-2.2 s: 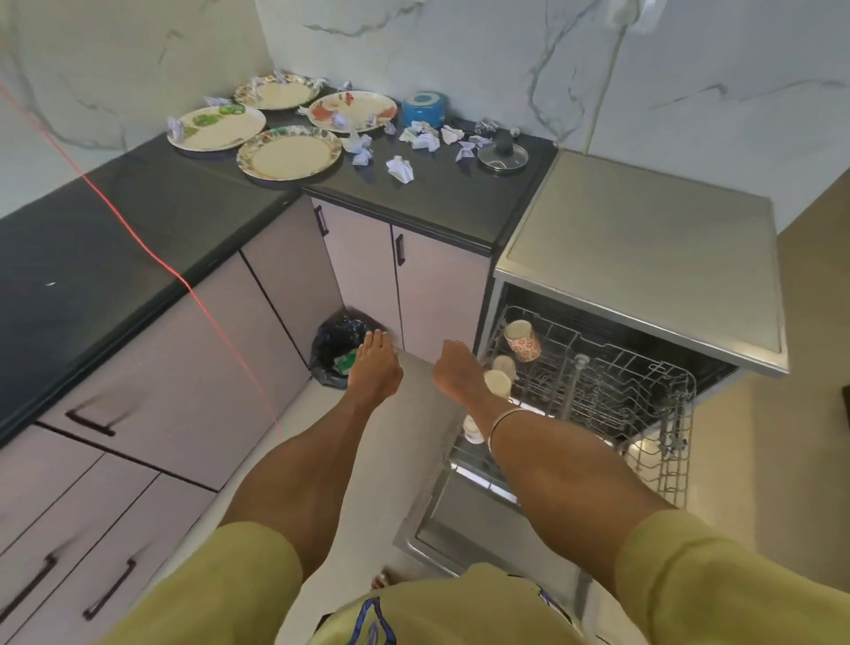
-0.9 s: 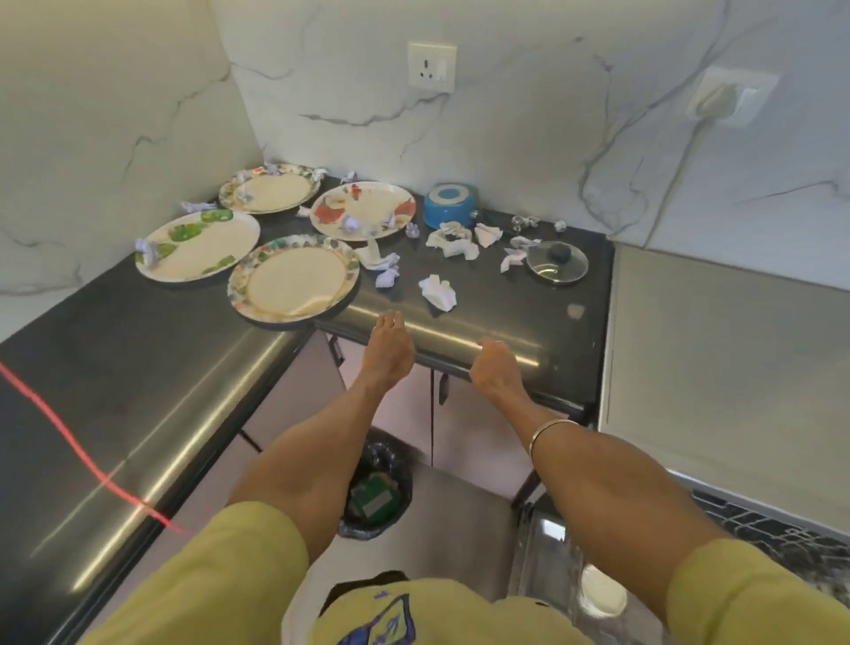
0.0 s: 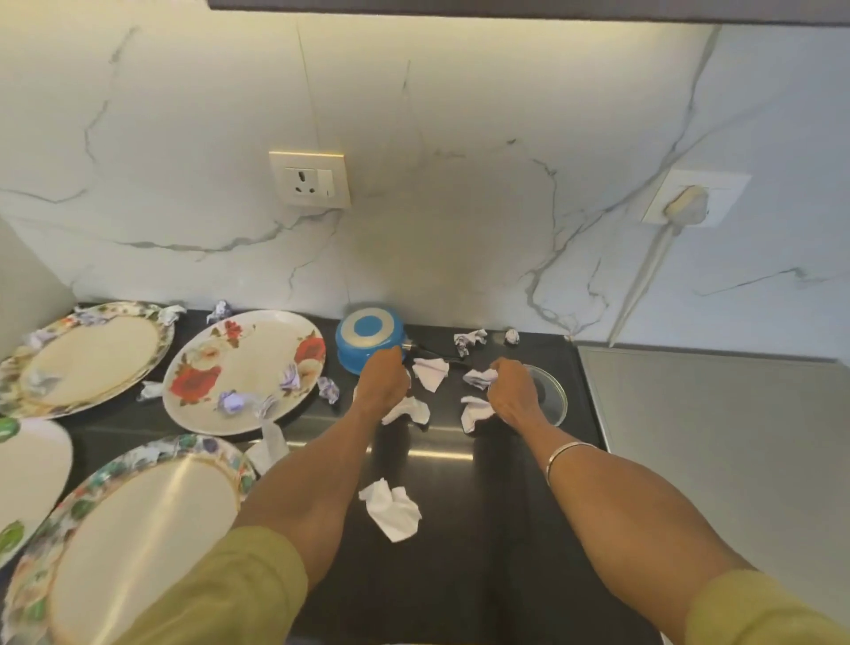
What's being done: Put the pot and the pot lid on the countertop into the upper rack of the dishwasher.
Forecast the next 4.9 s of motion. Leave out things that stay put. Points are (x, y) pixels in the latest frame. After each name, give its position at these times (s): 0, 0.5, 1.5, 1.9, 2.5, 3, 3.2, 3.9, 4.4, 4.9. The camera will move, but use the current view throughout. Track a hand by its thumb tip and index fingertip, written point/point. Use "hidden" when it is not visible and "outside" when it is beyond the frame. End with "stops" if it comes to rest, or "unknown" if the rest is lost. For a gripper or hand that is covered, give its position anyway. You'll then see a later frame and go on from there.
small blue pot with black handle: (369, 336) (368, 342) (350, 325) (359, 322) (432, 410) (495, 582) outside outside outside outside
glass pot lid with black knob: (538, 396) (530, 401) (528, 404) (555, 406) (659, 533) outside outside outside outside outside
left hand: (394, 368)/(396, 366) (416, 358)/(423, 342) (404, 342)/(421, 321) (420, 340)/(434, 328) (514, 442)/(531, 428) outside/(622, 641) outside outside outside outside
right hand: (498, 385)/(494, 369) (484, 367)/(484, 363) (520, 378)/(530, 374) (553, 383)/(562, 384) (673, 523)/(684, 512) outside outside outside unknown

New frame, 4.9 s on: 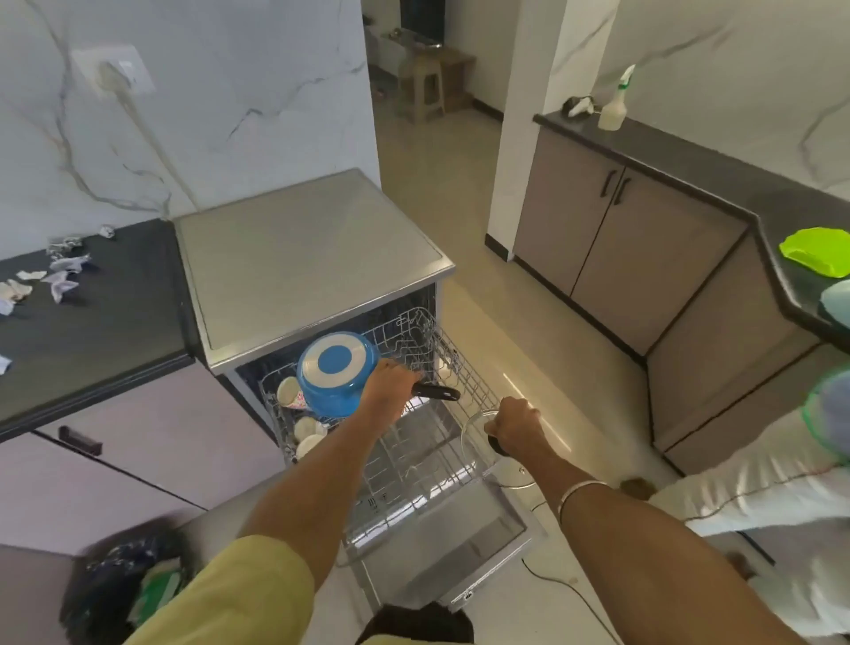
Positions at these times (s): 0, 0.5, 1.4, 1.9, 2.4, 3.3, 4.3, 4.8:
small blue pot with black handle: (339, 374) (372, 328) (392, 353) (393, 361) (389, 365) (386, 376) stops
glass pot lid with black knob: (499, 448) (467, 435) (456, 448) (454, 447) (462, 439) (464, 425) (393, 347) (393, 347)
left hand: (404, 390)/(414, 379) (421, 344)/(428, 342) (427, 380)/(432, 379) (424, 391)/(427, 389) (419, 396)/(430, 377) (424, 452)/(420, 422) (417, 524)/(422, 519) (414, 515)/(414, 507)
right hand: (493, 423)/(503, 420) (463, 389)/(467, 397) (447, 416)/(450, 416) (445, 422)/(451, 417) (458, 416)/(460, 414) (470, 437)/(462, 413) (449, 495)/(445, 490) (444, 492)/(434, 478)

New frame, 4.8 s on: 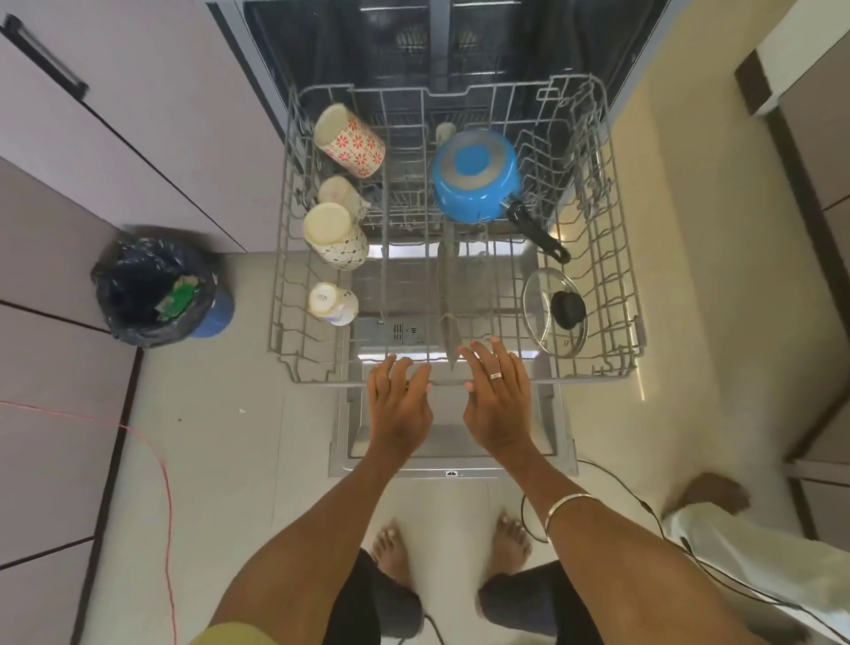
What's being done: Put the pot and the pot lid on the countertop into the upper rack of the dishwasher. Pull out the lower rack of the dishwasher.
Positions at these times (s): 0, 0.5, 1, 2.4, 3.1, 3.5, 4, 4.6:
upper wire dishwasher rack: (452, 239) (450, 209) (448, 175) (449, 76) (442, 87) stops
left hand: (419, 375)/(423, 365) (423, 319)/(428, 302) (428, 239)/(424, 216) (425, 117)/(413, 78) (432, 202)/(421, 170) (440, 219)/(436, 183) (438, 193)/(436, 183) (439, 232)/(439, 226)
right hand: (475, 372)/(470, 345) (473, 318)/(466, 286) (476, 239)/(480, 204) (472, 138)/(481, 90) (471, 194)/(465, 148) (460, 215)/(466, 179) (467, 194)/(462, 194) (465, 231)/(461, 232)

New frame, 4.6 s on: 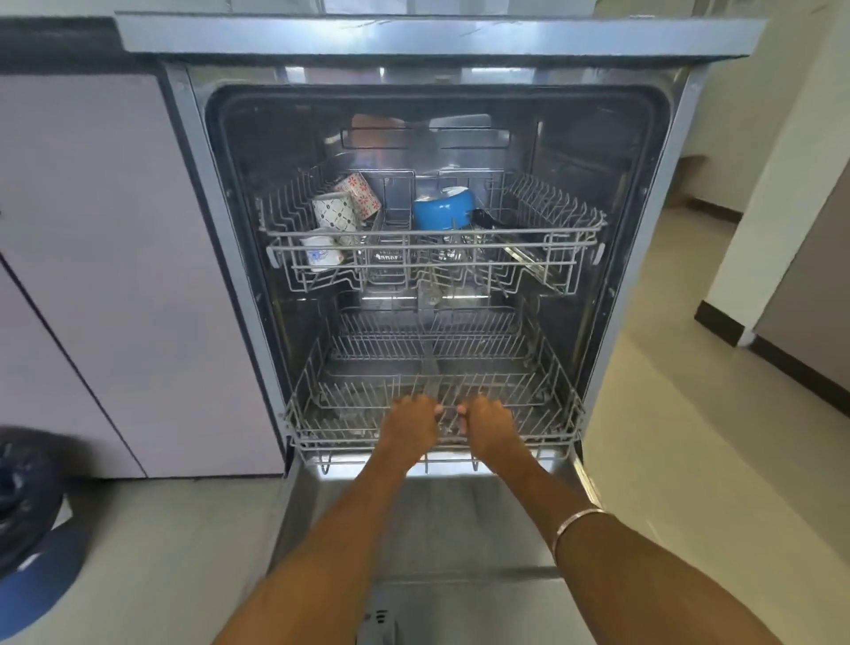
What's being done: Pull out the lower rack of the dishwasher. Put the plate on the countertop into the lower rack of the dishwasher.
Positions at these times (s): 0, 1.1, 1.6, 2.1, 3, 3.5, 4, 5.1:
lower wire dishwasher rack: (432, 392) (443, 476) (449, 558) (449, 566) (432, 540) stops
left hand: (429, 418)/(430, 411) (448, 607)/(443, 639) outside outside unknown
right hand: (468, 416)/(463, 420) outside/(492, 631) outside outside unknown

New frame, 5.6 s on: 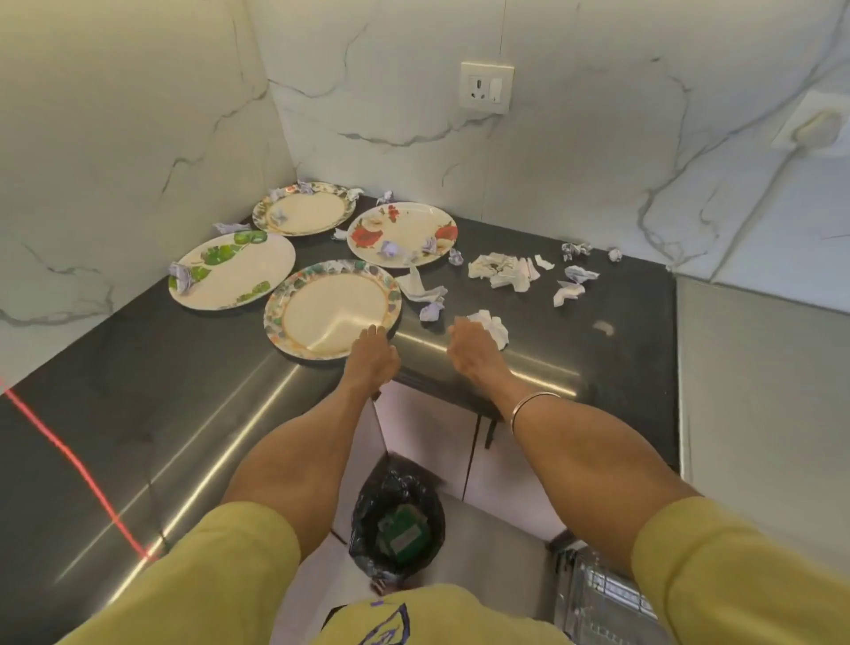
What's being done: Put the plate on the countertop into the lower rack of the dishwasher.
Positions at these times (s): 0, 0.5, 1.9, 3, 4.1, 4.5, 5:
white plate with red flowers: (402, 234) (402, 234) (403, 230) (428, 182) (530, 283) (635, 450) outside
cream plate with multicoloured rim: (332, 310) (332, 310) (331, 319) (320, 214) (409, 251) (462, 403) outside
left hand: (388, 348)/(379, 342) (386, 285)/(377, 289) (388, 275)/(385, 280) (337, 175)/(331, 170) (429, 197)/(423, 206) (496, 307)/(494, 303) (570, 552)/(565, 533)
right hand: (460, 332)/(460, 331) (442, 272)/(445, 269) (441, 233)/(440, 238) (447, 158)/(456, 158) (601, 265)/(613, 250) (754, 421)/(777, 407) outside

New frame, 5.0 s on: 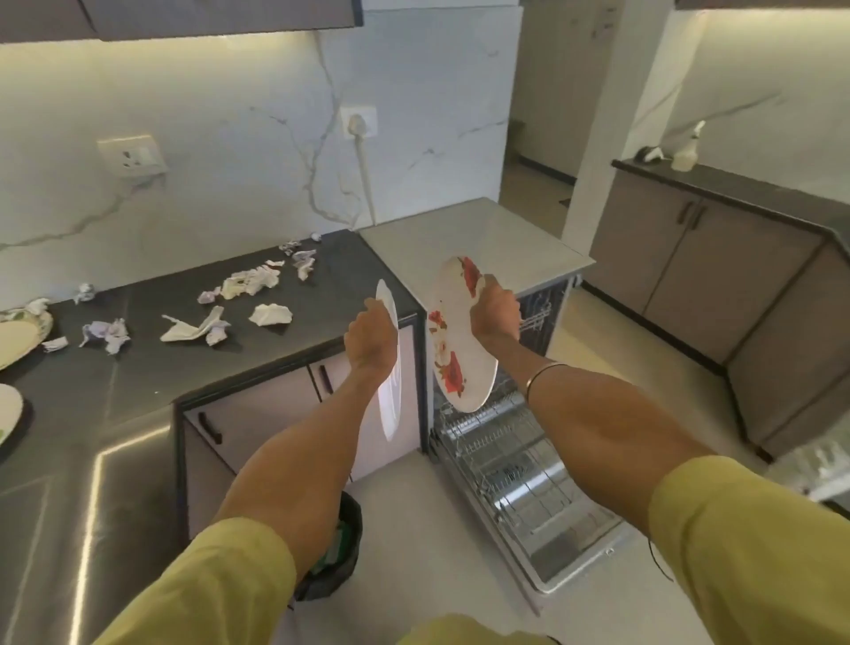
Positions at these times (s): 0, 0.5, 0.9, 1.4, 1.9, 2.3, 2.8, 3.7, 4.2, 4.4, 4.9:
white plate with red flowers: (462, 334) (555, 422) (654, 457) (731, 468) (709, 416) (682, 382) (672, 371) (632, 380) (623, 387) (616, 391) (611, 395)
cream plate with multicoloured rim: (389, 360) (468, 450) (569, 473) (634, 466) (630, 418) (622, 398) (617, 368) (604, 380) (605, 389) (600, 395) (598, 398)
left hand: (379, 313)/(374, 314) (463, 390)/(462, 391) (586, 403)/(556, 408) (641, 401)/(621, 406) (634, 374)/(613, 373) (622, 367)/(609, 371) (622, 361)/(603, 358) (616, 384)/(611, 389) (625, 394)/(616, 405) (620, 402)/(614, 410) (626, 404)/(607, 413)
right hand: (486, 298)/(484, 286) (575, 391)/(577, 372) (679, 421)/(677, 403) (760, 432)/(746, 411) (727, 389)/(716, 377) (704, 367)/(691, 359) (682, 354)/(675, 350) (639, 382)/(635, 372) (621, 389)/(621, 379) (614, 392)/(613, 385) (623, 401)/(621, 396)

